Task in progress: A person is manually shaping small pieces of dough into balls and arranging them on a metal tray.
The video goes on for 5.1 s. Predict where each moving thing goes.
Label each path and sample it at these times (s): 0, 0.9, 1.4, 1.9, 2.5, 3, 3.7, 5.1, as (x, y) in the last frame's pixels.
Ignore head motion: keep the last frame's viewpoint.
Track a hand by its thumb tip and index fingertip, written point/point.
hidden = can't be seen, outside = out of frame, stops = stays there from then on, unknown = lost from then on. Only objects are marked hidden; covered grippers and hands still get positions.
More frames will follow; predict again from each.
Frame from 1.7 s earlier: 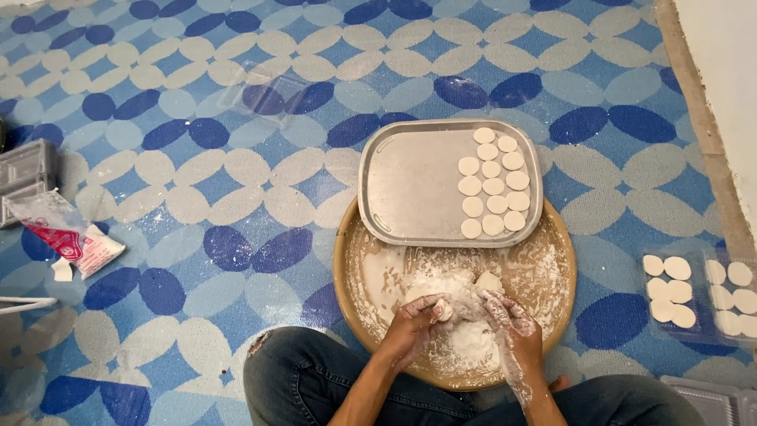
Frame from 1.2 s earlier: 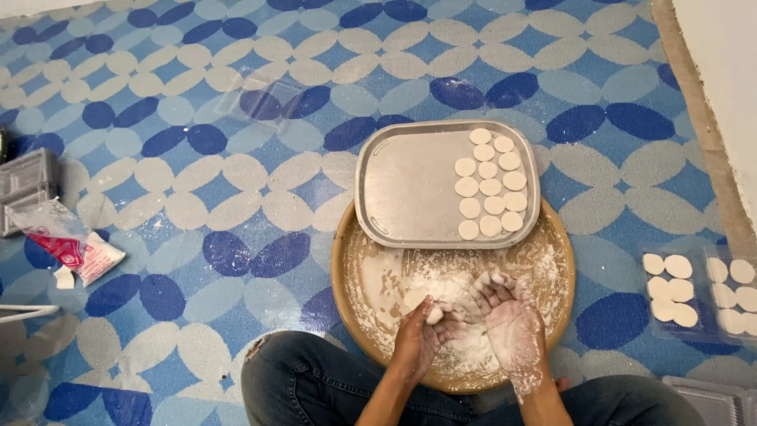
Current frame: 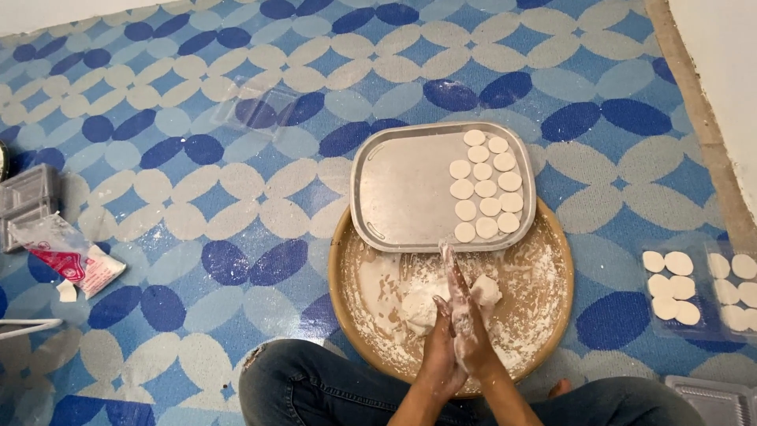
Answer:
left hand: (443, 303)/(475, 293) (426, 296)/(447, 278) (476, 332)/(460, 290) (425, 300)/(452, 281) (424, 308)/(450, 293) (407, 294)/(427, 283) (414, 317)/(440, 311) (419, 304)/(433, 299)
right hand: (452, 308)/(451, 272) (454, 312)/(460, 263) (495, 311)/(515, 254) (436, 311)/(446, 266) (462, 287)/(460, 247) (432, 318)/(457, 287) (417, 329)/(440, 290) (417, 329)/(430, 285)

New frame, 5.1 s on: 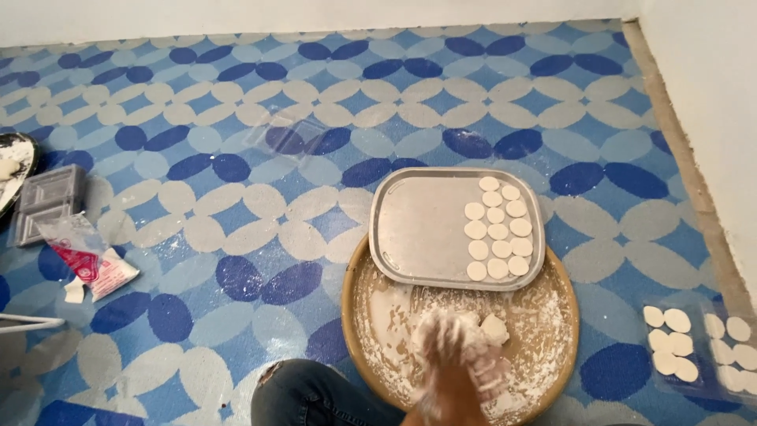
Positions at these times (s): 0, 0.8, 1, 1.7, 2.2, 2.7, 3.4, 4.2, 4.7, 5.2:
small white dough piece: hidden (441, 329) (443, 339) (449, 346) (449, 353) (450, 353) (445, 353) (444, 348) stops
left hand: (426, 340)/(437, 336) (437, 335)/(435, 320) (440, 342)/(430, 320) (438, 341)/(435, 341) (447, 359)/(430, 324) (452, 363)/(429, 327) (445, 359)/(427, 326) (445, 360)/(403, 321) (440, 350)/(434, 343) (447, 356)/(433, 336)
right hand: (421, 365)/(437, 321) (470, 358)/(471, 336) (457, 370)/(459, 339) (464, 369)/(465, 353) (467, 375)/(471, 359) (456, 368)/(459, 347) (467, 370)/(472, 343) (464, 371)/(470, 343) (465, 366)/(471, 347) (464, 363)/(472, 348)

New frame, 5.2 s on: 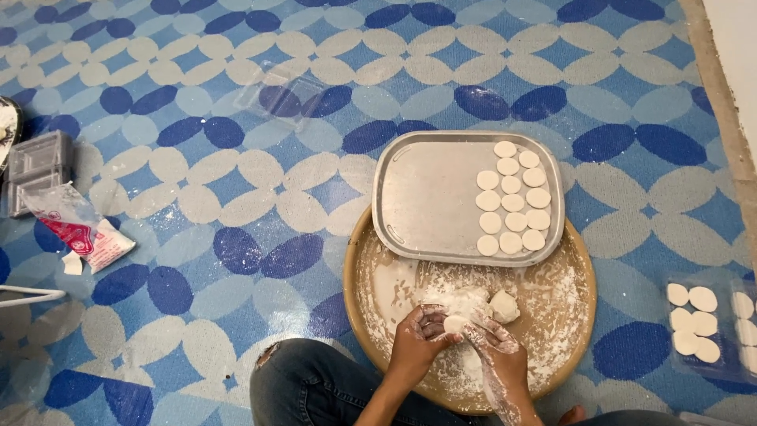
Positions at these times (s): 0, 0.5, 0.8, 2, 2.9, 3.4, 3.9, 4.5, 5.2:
left hand: (459, 339)/(444, 316) (456, 349)/(448, 304) (457, 346)/(443, 305) (443, 323)/(443, 319) (461, 350)/(453, 321) (444, 342)/(438, 303) (454, 345)/(446, 306) (455, 338)/(442, 304) (447, 333)/(434, 310)
right hand: (476, 341)/(485, 325) (474, 347)/(478, 325) (477, 350)/(486, 322) (466, 342)/(467, 329) (467, 345)/(464, 331) (472, 343)/(475, 330) (468, 335)/(467, 320) (476, 339)/(475, 320) (461, 344)/(466, 327)

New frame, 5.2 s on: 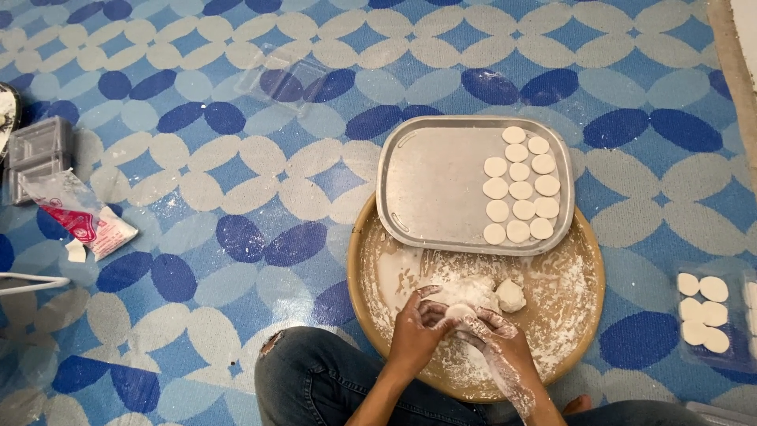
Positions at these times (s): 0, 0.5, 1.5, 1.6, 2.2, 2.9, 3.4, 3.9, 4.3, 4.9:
right hand: (465, 333)/(471, 316) (475, 335)/(476, 320) (476, 333)/(481, 317) (476, 333)/(483, 319) (489, 332)/(509, 324) (477, 332)/(477, 319) (487, 321)/(482, 315) (474, 330)/(478, 314) (473, 334)/(474, 319) (475, 326)/(477, 303)

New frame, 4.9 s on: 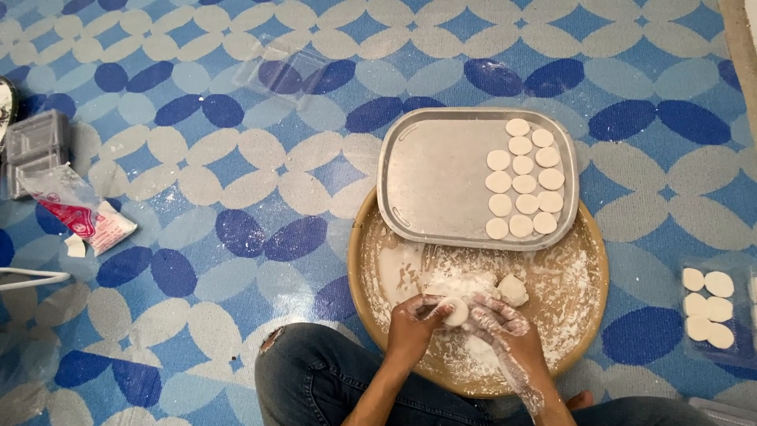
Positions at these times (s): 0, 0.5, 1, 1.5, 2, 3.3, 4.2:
small white dough piece: (454, 311) (459, 323) (473, 315) (479, 286) (488, 145) (500, 129) (500, 129)
rough lump of dough: (512, 290) (512, 290) (512, 290) (512, 290) (512, 290) (512, 290) (512, 272)
left hand: (450, 312)/(446, 305) (454, 323)/(457, 316) (458, 333)/(455, 312) (466, 276)/(470, 278) (475, 128)/(484, 135) (487, 145)/(481, 122) (503, 302)/(504, 289)
right hand: (475, 324)/(478, 301) (484, 324)/(485, 298) (486, 315)/(485, 299) (495, 295)/(492, 284) (510, 142)/(502, 145) (533, 205)/(538, 192) (540, 298)/(543, 287)

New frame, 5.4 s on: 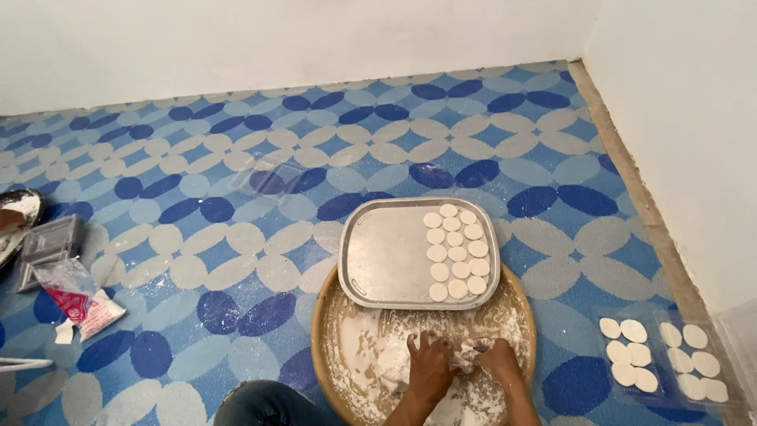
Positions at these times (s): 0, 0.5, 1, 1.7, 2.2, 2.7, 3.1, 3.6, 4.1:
rough lump of dough: (465, 355) (462, 365) (461, 357) (473, 361) (454, 372) (463, 362) stops
small white dough piece: hidden hidden hidden (387, 359) (395, 365) (394, 369) (392, 371) (401, 374) (400, 374)
left hand: (457, 365)/(451, 353) (458, 372)/(450, 353) (450, 369)/(449, 349) (390, 362)/(390, 353) (399, 371)/(403, 368) (404, 374)/(401, 379) (398, 372)/(402, 376) (400, 373)/(405, 371) (399, 378)/(403, 366)
right hand: (482, 361)/(483, 356) (483, 352)/(485, 338) (473, 355)/(479, 348) (494, 381)/(491, 354) (444, 391)/(444, 361) (458, 379)/(464, 370) (468, 377)/(466, 370) (463, 366)/(466, 374) (476, 364)/(478, 366)

